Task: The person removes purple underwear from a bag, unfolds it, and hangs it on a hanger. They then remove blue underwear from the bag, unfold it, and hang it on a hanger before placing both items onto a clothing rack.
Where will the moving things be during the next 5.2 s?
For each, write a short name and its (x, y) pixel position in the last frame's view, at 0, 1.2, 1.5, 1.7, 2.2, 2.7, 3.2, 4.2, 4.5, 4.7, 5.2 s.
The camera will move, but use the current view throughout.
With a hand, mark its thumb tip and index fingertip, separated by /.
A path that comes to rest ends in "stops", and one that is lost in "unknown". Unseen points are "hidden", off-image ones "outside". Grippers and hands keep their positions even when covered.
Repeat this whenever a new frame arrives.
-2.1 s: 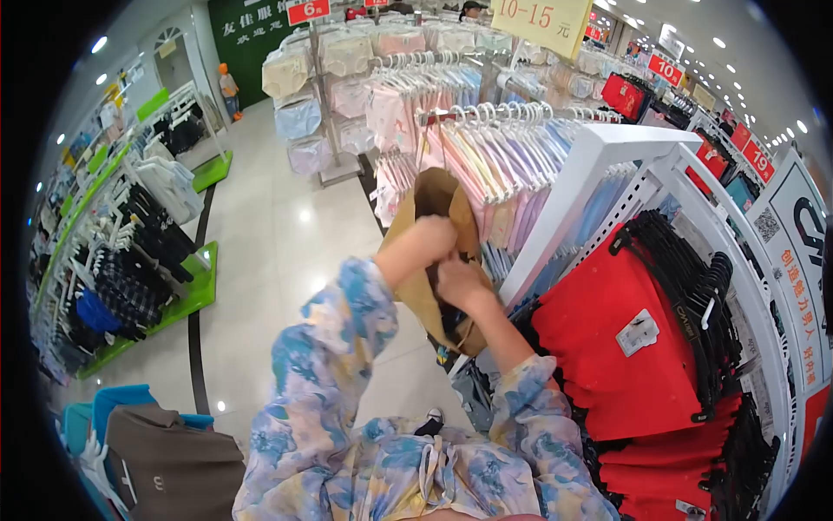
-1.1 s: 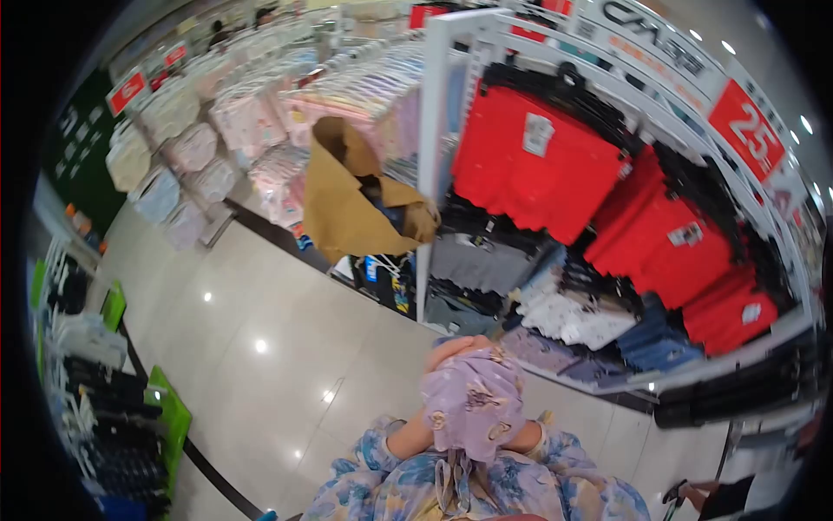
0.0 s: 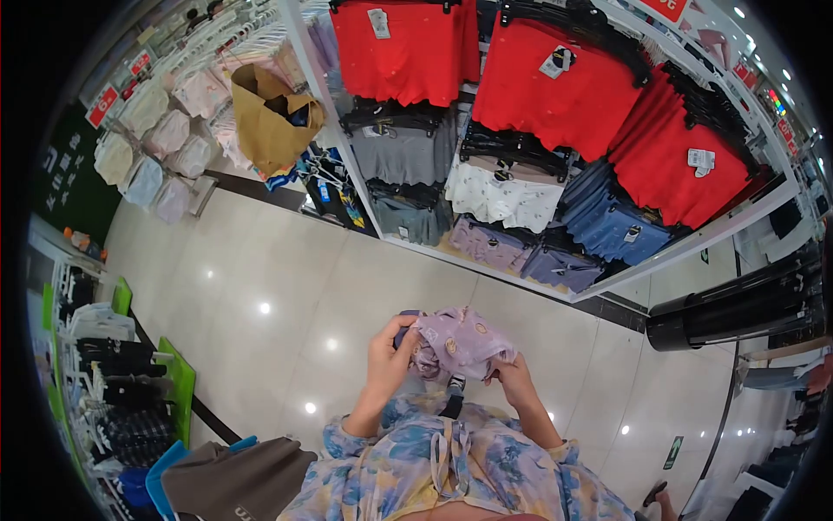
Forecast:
purple patterned underwear: (458, 344) (505, 288) (504, 252) (504, 238) (544, 293) (470, 240) (535, 272) (440, 253) (411, 266) (398, 265) (461, 308)
left hand: (418, 329)/(419, 321) (466, 277)/(458, 269) (431, 217)/(421, 214) (432, 179)/(428, 176) (586, 206)/(577, 136) (477, 141)/(476, 146) (513, 159)/(490, 161) (416, 107)/(412, 136) (381, 103)/(397, 135) (359, 119)/(379, 157) (352, 294)/(287, 298)
right hand: (490, 356)/(483, 350) (573, 236)/(576, 220) (582, 219)/(583, 199) (592, 210)/(598, 197) (529, 162)/(538, 160) (566, 260)/(542, 229) (539, 216)/(535, 221) (493, 268)/(486, 269) (485, 283)/(462, 285) (474, 319)/(445, 296) (570, 280)/(569, 269)

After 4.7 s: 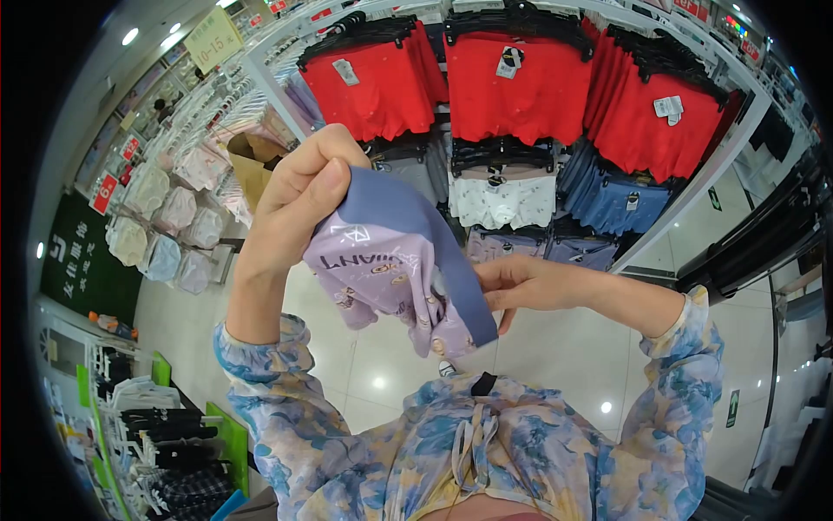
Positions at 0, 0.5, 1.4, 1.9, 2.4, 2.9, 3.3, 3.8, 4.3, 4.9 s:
purple patterned underwear: (397, 264) (454, 287) (444, 254) (438, 225) (474, 265) (539, 245) (490, 267) (512, 273) (484, 264) (497, 281)
left hand: (336, 165)/(358, 186) (365, 292)/(317, 308) (358, 319)/(341, 239) (384, 228)/(344, 188) (469, 232)/(506, 190) (519, 263)/(503, 226) (481, 220)/(493, 207) (476, 258)/(479, 234) (471, 254)/(484, 231) (467, 271)/(482, 252)
right hand: (477, 302)/(451, 291) (548, 247)/(542, 237) (586, 295)/(552, 214) (582, 321)/(549, 245) (484, 222)/(475, 125) (542, 178)/(511, 141) (540, 251)/(518, 179) (507, 208)/(496, 210) (511, 198)/(498, 195) (496, 257)/(493, 237)

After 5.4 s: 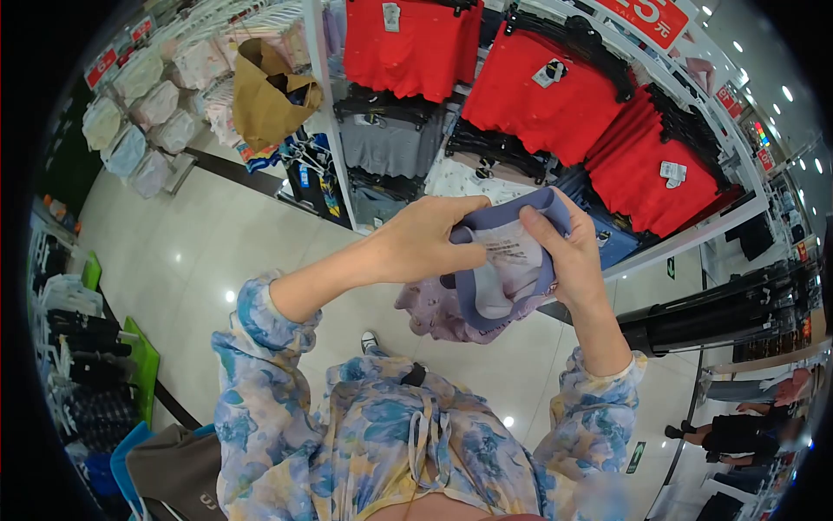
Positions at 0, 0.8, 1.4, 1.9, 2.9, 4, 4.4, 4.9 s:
purple patterned underwear: (492, 274) (480, 259) (494, 210) (505, 227) (463, 283) (385, 280) (395, 282) (396, 291)
left hand: (476, 247)/(491, 219) (447, 227)/(455, 216) (422, 148)/(415, 130) (441, 128)/(437, 118) (359, 301)/(358, 296) (382, 276)/(373, 285) (390, 285)/(388, 295) (381, 293)/(380, 302)
right hand: (524, 211)/(517, 207) (553, 214)/(549, 189) (603, 216)/(584, 209) (604, 231)/(606, 233) (495, 292)/(495, 290) (468, 250)/(469, 247) (485, 239)/(492, 236) (481, 240)/(484, 243)

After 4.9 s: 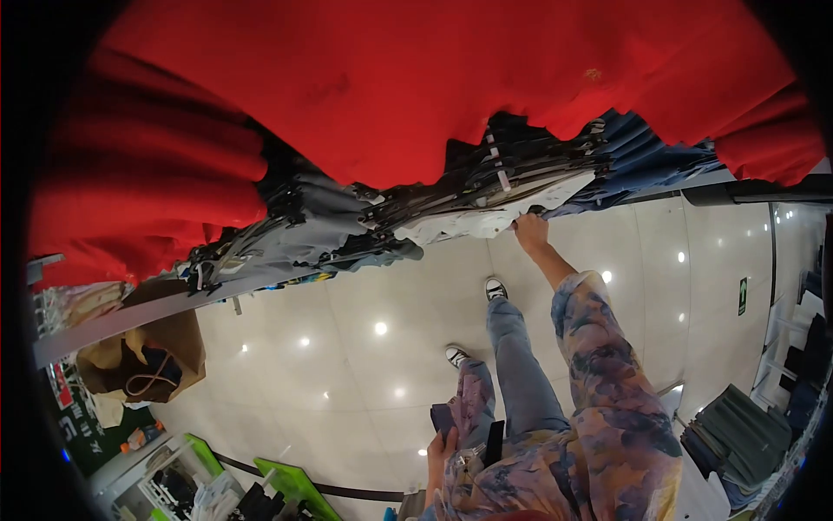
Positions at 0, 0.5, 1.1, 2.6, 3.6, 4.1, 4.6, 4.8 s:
purple patterned underwear: (463, 404) (443, 419) outside outside outside outside outside outside
black plastic clip hanger: hidden (482, 304) outside outside outside outside outside outside
left hand: (452, 429)/(456, 428) (439, 440)/(443, 442) outside outside outside outside outside outside
right hand: (514, 225)/(519, 226) (504, 320)/(508, 314) outside outside outside outside outside outside

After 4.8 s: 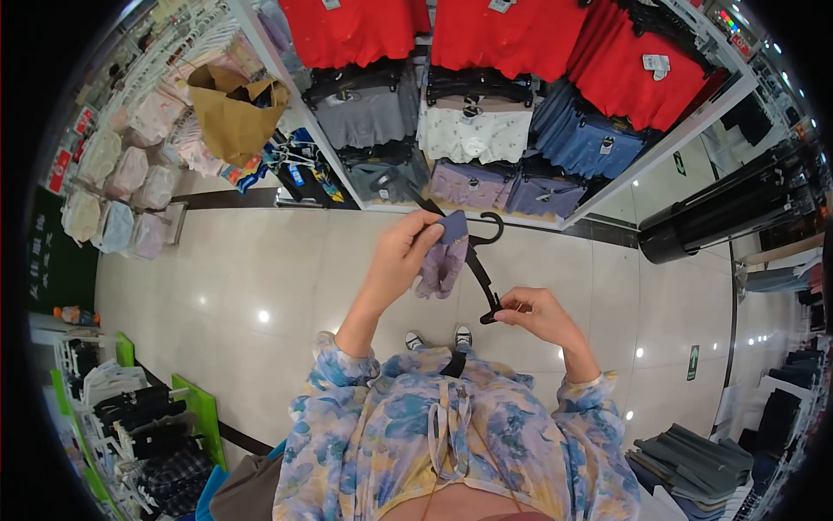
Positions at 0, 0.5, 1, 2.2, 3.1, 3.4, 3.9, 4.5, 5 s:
purple patterned underwear: (441, 258) (501, 285) (499, 286) (532, 301) (510, 276) (514, 270) (488, 304) (473, 266) (470, 287)
black plastic clip hanger: (466, 247) (494, 179) (438, 212) (510, 220) (545, 220) (543, 226) (516, 289) (520, 271) (515, 277)
left hand: (436, 228)/(437, 224) (504, 274)/(503, 265) (505, 278)/(505, 268) (509, 298)/(502, 281) (435, 224)/(434, 214) (448, 235)/(445, 224) (477, 261)/(475, 252) (474, 226)/(474, 210) (473, 230)/(470, 227)
right hand: (500, 317)/(503, 312) (552, 257)/(553, 260) (528, 272)/(538, 266) (602, 255)/(594, 251) (627, 266)/(621, 257) (601, 252)/(605, 238) (474, 274)/(473, 251) (488, 271)/(489, 259) (481, 281)/(488, 282)

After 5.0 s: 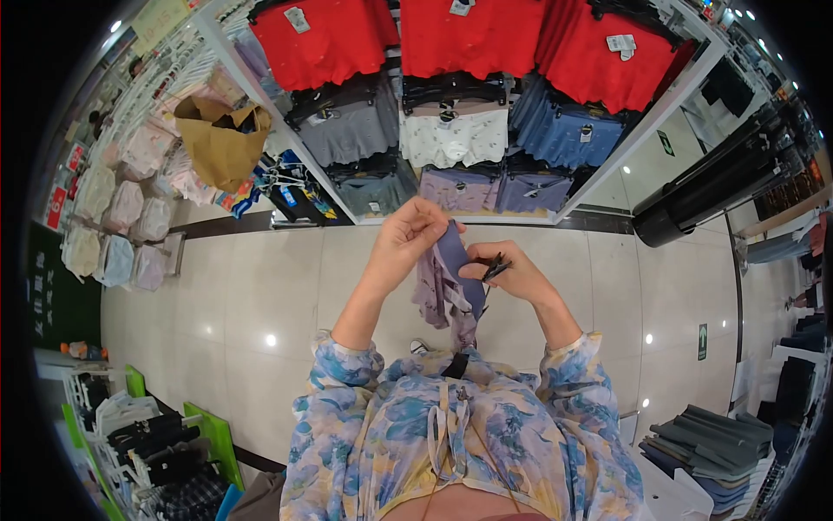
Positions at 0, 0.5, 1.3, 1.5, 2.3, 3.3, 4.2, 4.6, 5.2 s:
purple patterned underwear: (449, 280) (463, 275) (452, 266) (451, 256) (476, 283) (433, 236) (437, 303) (473, 256) (495, 190)
black plastic clip hanger: (493, 267) (492, 264) (499, 247) (502, 257) (529, 306) (449, 202) (445, 274) (478, 241) (491, 196)
left hand: (445, 225)/(442, 222) (454, 247)/(461, 230) (453, 243)/(450, 232) (448, 238)/(445, 230) (457, 240)/(454, 237) (355, 217)/(368, 213) (389, 270)/(397, 274) (443, 225)/(443, 231) (462, 172)/(462, 168)
right hand: (460, 273)/(468, 274) (459, 257)/(464, 248) (475, 251)/(486, 219) (496, 231)/(493, 215) (479, 242)/(477, 237) (521, 218)/(521, 214) (478, 291)/(484, 293) (493, 243)/(498, 252) (491, 194)/(493, 196)

